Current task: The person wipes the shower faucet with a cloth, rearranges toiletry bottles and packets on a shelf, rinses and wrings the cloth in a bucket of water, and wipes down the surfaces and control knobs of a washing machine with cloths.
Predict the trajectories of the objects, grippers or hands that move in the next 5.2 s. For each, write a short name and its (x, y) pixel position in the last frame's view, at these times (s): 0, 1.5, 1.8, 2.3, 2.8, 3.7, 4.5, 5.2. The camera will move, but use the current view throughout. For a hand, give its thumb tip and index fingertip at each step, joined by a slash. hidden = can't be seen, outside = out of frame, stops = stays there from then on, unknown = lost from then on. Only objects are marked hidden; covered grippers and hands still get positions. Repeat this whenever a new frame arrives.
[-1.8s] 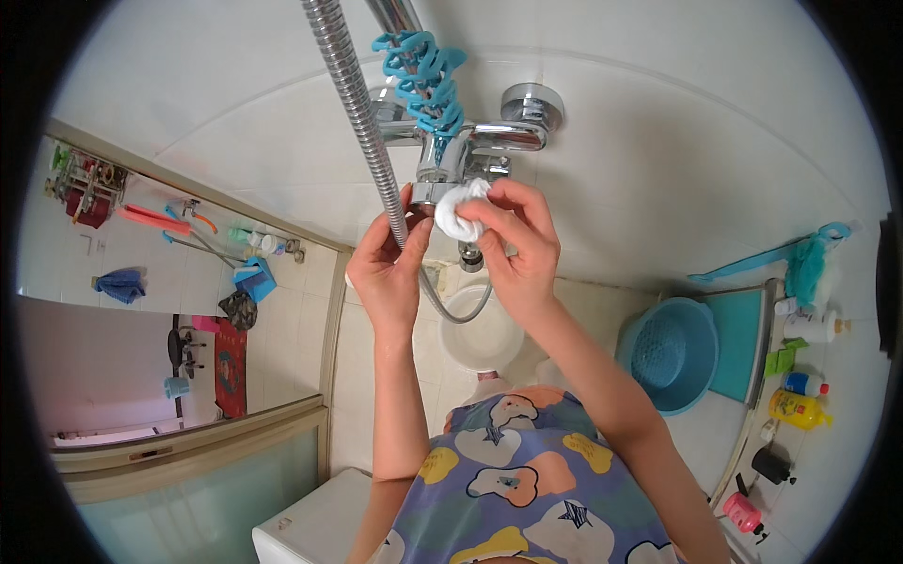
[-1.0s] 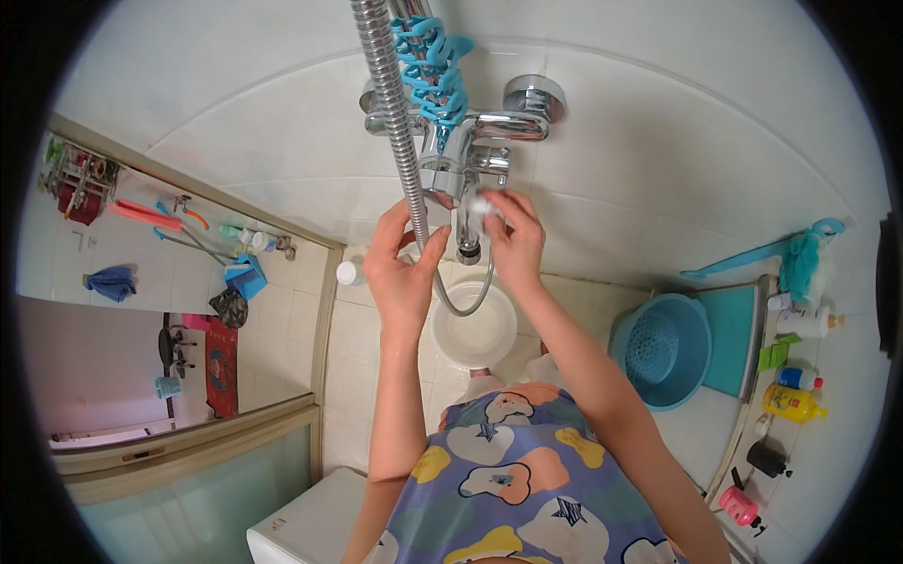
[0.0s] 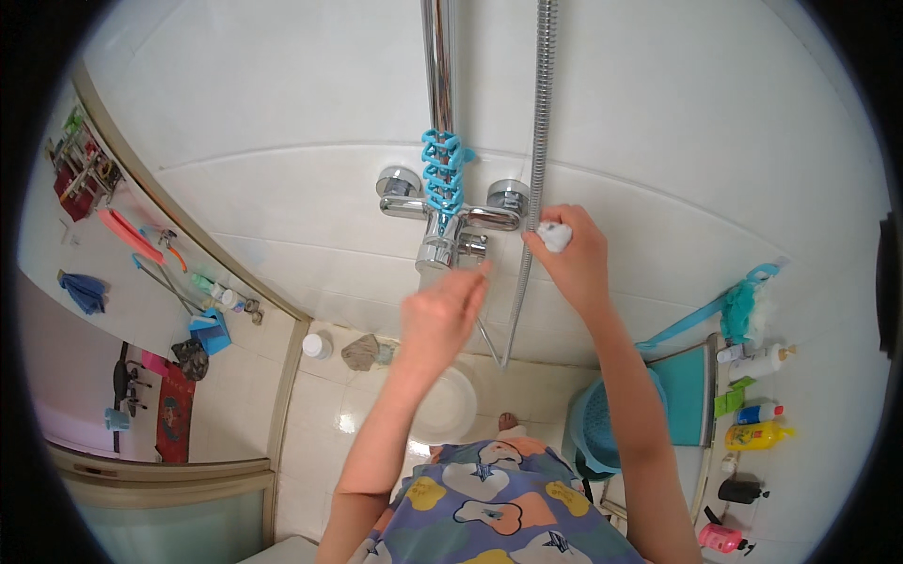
white patterned cloth: (555, 237) (501, 211) (512, 202) (508, 212) (519, 197) (526, 234) (534, 226) (537, 207)
metal shower hose: (535, 204) (460, 159) (487, 162) (460, 156) (478, 132) (467, 199) (468, 220) (476, 229)
blue wavy plastic holder: (444, 172) (443, 157) (450, 158) (479, 159) (478, 171) (479, 168) (478, 166) (474, 161)
left hand: (480, 287)/(485, 260) (463, 200)/(448, 191) (481, 205)/(466, 195) (460, 190)/(447, 182) (465, 200)/(456, 189) (447, 255)/(448, 236) (430, 274)/(414, 260) (479, 297)/(467, 272)
right hand: (529, 236)/(544, 219) (471, 174)/(476, 147) (475, 179)/(476, 153) (494, 164)/(492, 146) (494, 154)/(494, 136) (501, 196)/(521, 160) (539, 230)/(533, 207) (498, 188)/(495, 158)

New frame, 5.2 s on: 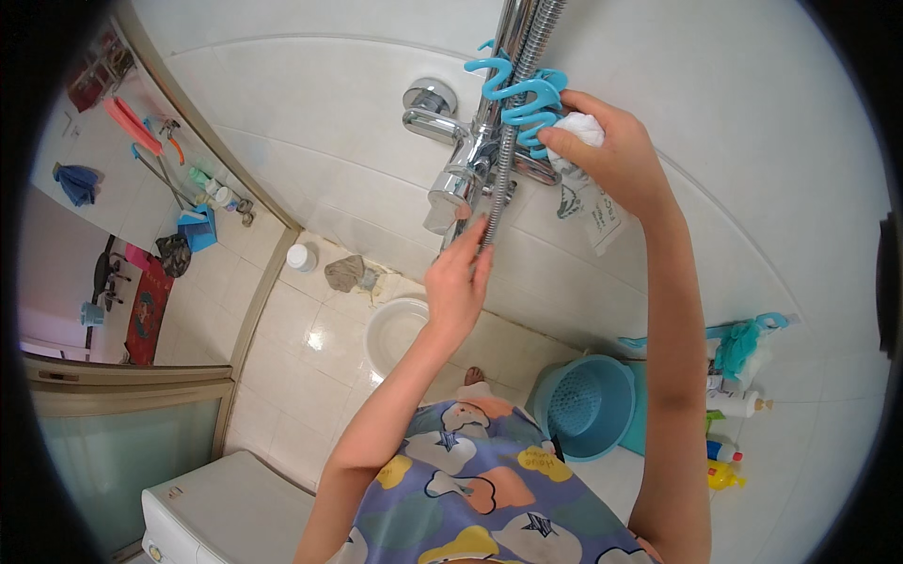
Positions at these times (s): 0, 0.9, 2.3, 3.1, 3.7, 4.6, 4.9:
white patterned cloth: (583, 172) (591, 158) (581, 116) (558, 144) (537, 210) (503, 210) (484, 270)
metal shower hose: (504, 176) (503, 160) (531, 96) (504, 163) stops
blue wavy plastic holder: (525, 102) (523, 109) (536, 25) (523, 26) stops
left hand: (487, 251)/(481, 219) (506, 226)/(491, 237) (517, 151)/(499, 144) (461, 176)/(447, 158) (440, 178)/(433, 158) (427, 178)/(422, 159) (428, 192)/(424, 170)
right hand: (546, 137)/(549, 105) (575, 120)/(581, 87) (566, 53)/(583, 35) (561, 161)/(559, 135) (549, 205)/(556, 175) (500, 210)/(512, 193) (486, 286)/(491, 268)

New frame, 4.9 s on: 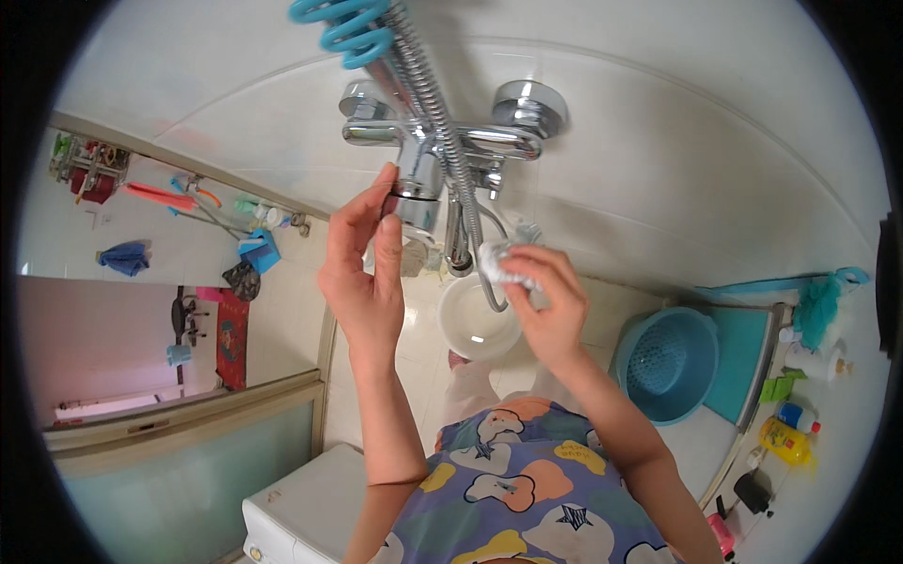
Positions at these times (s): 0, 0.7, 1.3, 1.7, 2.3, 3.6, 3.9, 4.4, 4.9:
white patterned cloth: (501, 264) (474, 265) (466, 293) (461, 411) (538, 511) (692, 519) (699, 517) (697, 544) (704, 540)
left hand: (390, 212)/(383, 185) (418, 290)/(428, 281) (445, 318)/(455, 309) (470, 393)/(486, 381) (547, 495)/(556, 491) (735, 488)/(755, 477) (735, 494)/(761, 479) (732, 497)/(759, 483) (738, 485)/(764, 473)
right hand: (509, 279)/(507, 261) (495, 271)/(483, 254) (479, 308)/(477, 291) (481, 408)/(489, 399) (554, 520)/(563, 512) (700, 523)/(698, 521) (708, 517)/(707, 513) (709, 535)/(713, 553) (716, 531)/(719, 542)

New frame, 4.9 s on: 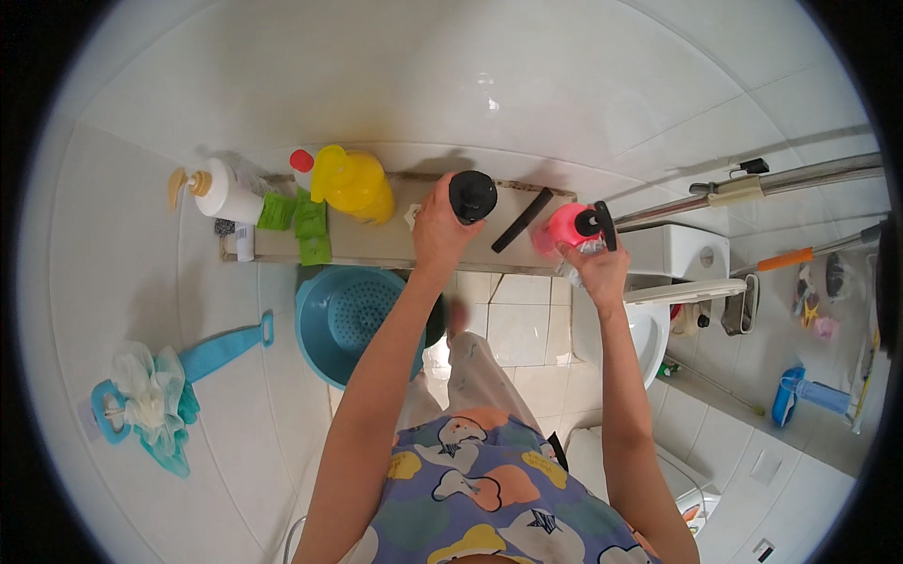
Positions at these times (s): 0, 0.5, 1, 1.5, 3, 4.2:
white patterned cloth: (578, 264) (586, 282) (540, 230) (532, 270) (538, 262) (297, 214)
black pump bottle: (470, 199) (463, 194) (466, 202) (448, 200) stops
pink pump bottle: (567, 228) (562, 249) (522, 197) (513, 200) stops
yellow pump bottle: (353, 185) (353, 185) (353, 185) (363, 183) (385, 190) (385, 190)
small white plastic knob: (412, 217) (412, 217) (412, 217) (412, 217) (538, 237) hidden
left hand: (480, 219)/(453, 173) (473, 216)/(444, 169) (466, 239)/(435, 194) (395, 208)/(340, 194) (361, 202)/(316, 188) (286, 234)/(280, 235)
right hand: (562, 243)/(591, 211) (573, 254)/(588, 230) (528, 194)/(543, 176) (528, 252)/(543, 238) (527, 257)/(551, 236) (279, 196)/(269, 170)

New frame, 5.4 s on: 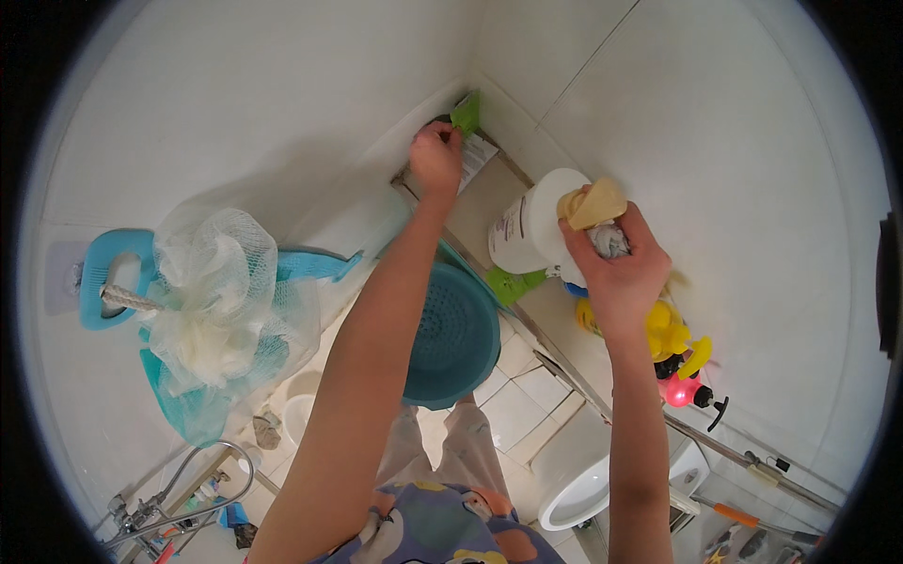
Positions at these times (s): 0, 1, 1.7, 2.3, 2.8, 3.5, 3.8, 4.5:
white patterned cloth: (604, 244) (695, 275) (688, 271) (643, 267) (509, 336) (489, 296) (496, 297) (503, 292)
white bottle with beige pump: (543, 226) (620, 236) (617, 237) (582, 240) stops
green sachet: (525, 279) (514, 227) (511, 211) (450, 238) (433, 258) (441, 266) (441, 265) (438, 259)
green sachet: (504, 288) (504, 288) (504, 288) (504, 288) (504, 288) (491, 244) (490, 245) (498, 237)
left hand: (455, 133)/(448, 129) (477, 235)/(467, 221) (492, 221)/(490, 193) (431, 235)/(425, 229) (411, 253)/(410, 250) (424, 265)/(424, 261) (426, 265)/(425, 258) (429, 271)/(420, 251)
right hand: (574, 225)/(595, 200) (677, 237)/(698, 207) (669, 237)/(687, 212) (624, 248)/(643, 224) (500, 324)/(512, 301) (486, 278)/(495, 257) (492, 281)/(496, 271) (496, 276)/(502, 268)

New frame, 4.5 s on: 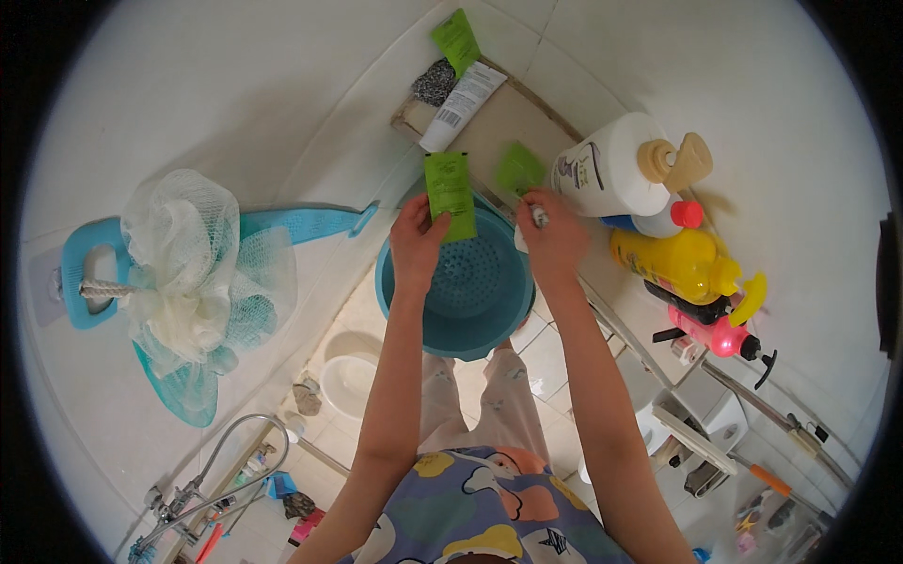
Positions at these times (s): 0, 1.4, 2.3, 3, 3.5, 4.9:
white patterned cloth: (529, 228) (542, 283) (518, 280) (524, 288) (530, 305) (551, 303)
green sachet: (450, 196) (432, 72) (455, 52) (460, 55) (456, 53) (467, 55)
green sachet: (519, 169) (490, 144) stops
left hand: (447, 213)/(436, 192) (428, 91)/(424, 89) (452, 70)/(437, 75) (455, 74)/(440, 72) (447, 69)/(436, 60) (463, 81)/(444, 66)
right hand: (521, 212)/(527, 202) (546, 243)/(545, 227) (515, 243)/(513, 231) (516, 254)/(514, 244) (525, 273)/(522, 263) (551, 270)/(550, 257)

